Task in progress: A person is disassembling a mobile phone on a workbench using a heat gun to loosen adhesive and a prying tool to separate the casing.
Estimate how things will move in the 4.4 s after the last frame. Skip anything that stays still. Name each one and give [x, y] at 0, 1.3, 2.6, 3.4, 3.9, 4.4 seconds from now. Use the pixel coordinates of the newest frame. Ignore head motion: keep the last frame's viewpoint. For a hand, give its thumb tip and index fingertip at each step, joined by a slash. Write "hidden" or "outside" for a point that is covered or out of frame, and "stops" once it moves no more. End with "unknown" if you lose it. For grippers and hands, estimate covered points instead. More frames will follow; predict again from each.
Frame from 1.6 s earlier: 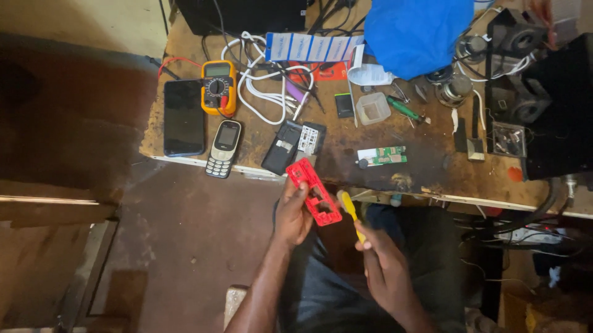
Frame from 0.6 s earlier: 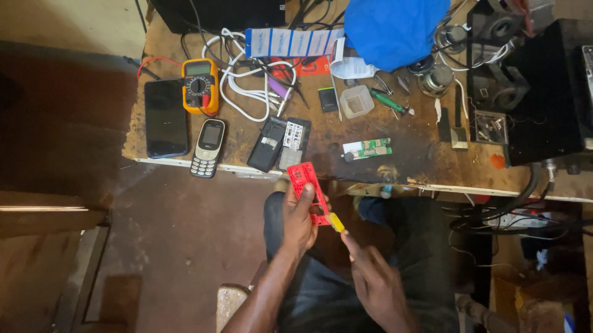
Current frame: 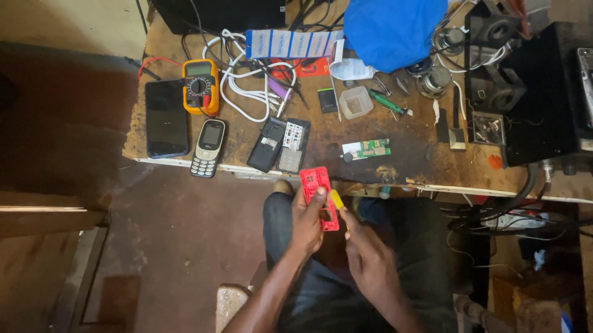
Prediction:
red plastic phone casing: [320, 199] [324, 203] [333, 200] [329, 203] [327, 198] [332, 202]
yellow toothbrush: [342, 209] [346, 206] [356, 205] [359, 208] [354, 207] [353, 213]
left hand: [322, 189]/[322, 188] [328, 192]/[331, 186] [341, 203]/[341, 186] [337, 199]/[341, 188] [334, 202]/[341, 196] [336, 206]/[343, 199]
right hand: [353, 241]/[343, 212] [356, 239]/[348, 210] [365, 234]/[358, 207] [369, 235]/[364, 210] [364, 236]/[356, 211] [365, 238]/[358, 211]

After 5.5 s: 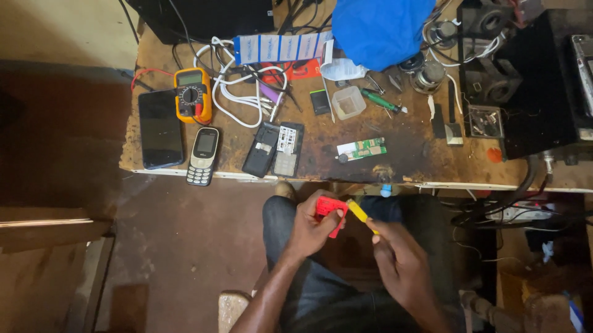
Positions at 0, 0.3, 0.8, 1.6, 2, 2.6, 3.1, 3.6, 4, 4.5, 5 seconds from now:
red plastic phone casing: [331, 212] [328, 209] [326, 208] [328, 207] [326, 207] [324, 205] [341, 205] [331, 204] [333, 209] [337, 216] [338, 217]
yellow toothbrush: [364, 219] [359, 215] [357, 215] [356, 214] [342, 211] [350, 211] [376, 215] [385, 211] [346, 228] [345, 240] [343, 244]
left hand: [342, 209]/[343, 209] [340, 209]/[340, 208] [334, 205]/[334, 204] [340, 210]/[337, 210] [332, 213]/[335, 212] [332, 210]/[335, 208] [351, 210]/[345, 213] [337, 195]/[333, 172] [310, 186]/[342, 177] [319, 192]/[352, 192] [323, 192]/[352, 195]
right hand: [377, 240]/[368, 222] [374, 238]/[363, 221] [373, 239]/[362, 220] [373, 235]/[360, 218] [361, 229]/[347, 213] [372, 228]/[355, 211] [394, 230]/[380, 213] [399, 234]/[386, 215] [357, 252]/[349, 230] [353, 264]/[346, 241] [349, 271]/[348, 243]

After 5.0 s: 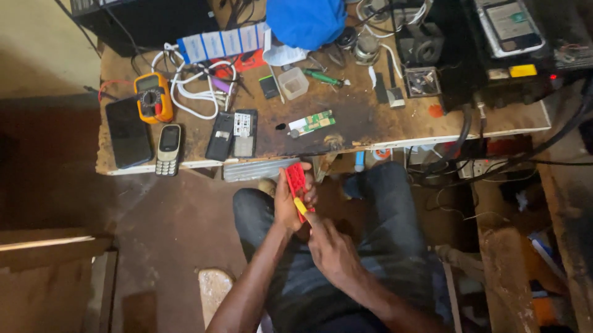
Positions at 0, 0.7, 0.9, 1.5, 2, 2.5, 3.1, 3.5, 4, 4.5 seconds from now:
red plastic phone casing: [298, 191] [300, 189] [301, 191] [294, 188] [296, 190] [295, 188] [286, 186] [284, 185] [279, 182] [279, 182]
yellow toothbrush: [305, 213] [298, 196] [299, 195] [294, 206] [297, 206] [294, 203] [295, 222] [296, 225] [294, 223] [293, 218]
left hand: [281, 170]/[309, 168] [284, 171]/[311, 171] [285, 170]/[314, 171] [278, 170]/[306, 169] [280, 169]/[309, 170] [277, 169]/[306, 171] [261, 166]/[293, 167] [259, 164]/[288, 166] [252, 162]/[282, 164] [251, 163]/[282, 162]
right hand: [314, 237]/[309, 212] [307, 226]/[301, 196] [309, 224]/[304, 195] [303, 232]/[300, 205] [307, 232]/[302, 205] [302, 228]/[298, 202] [305, 243]/[300, 220] [304, 245]/[299, 223] [303, 244]/[296, 223] [305, 235]/[296, 218]

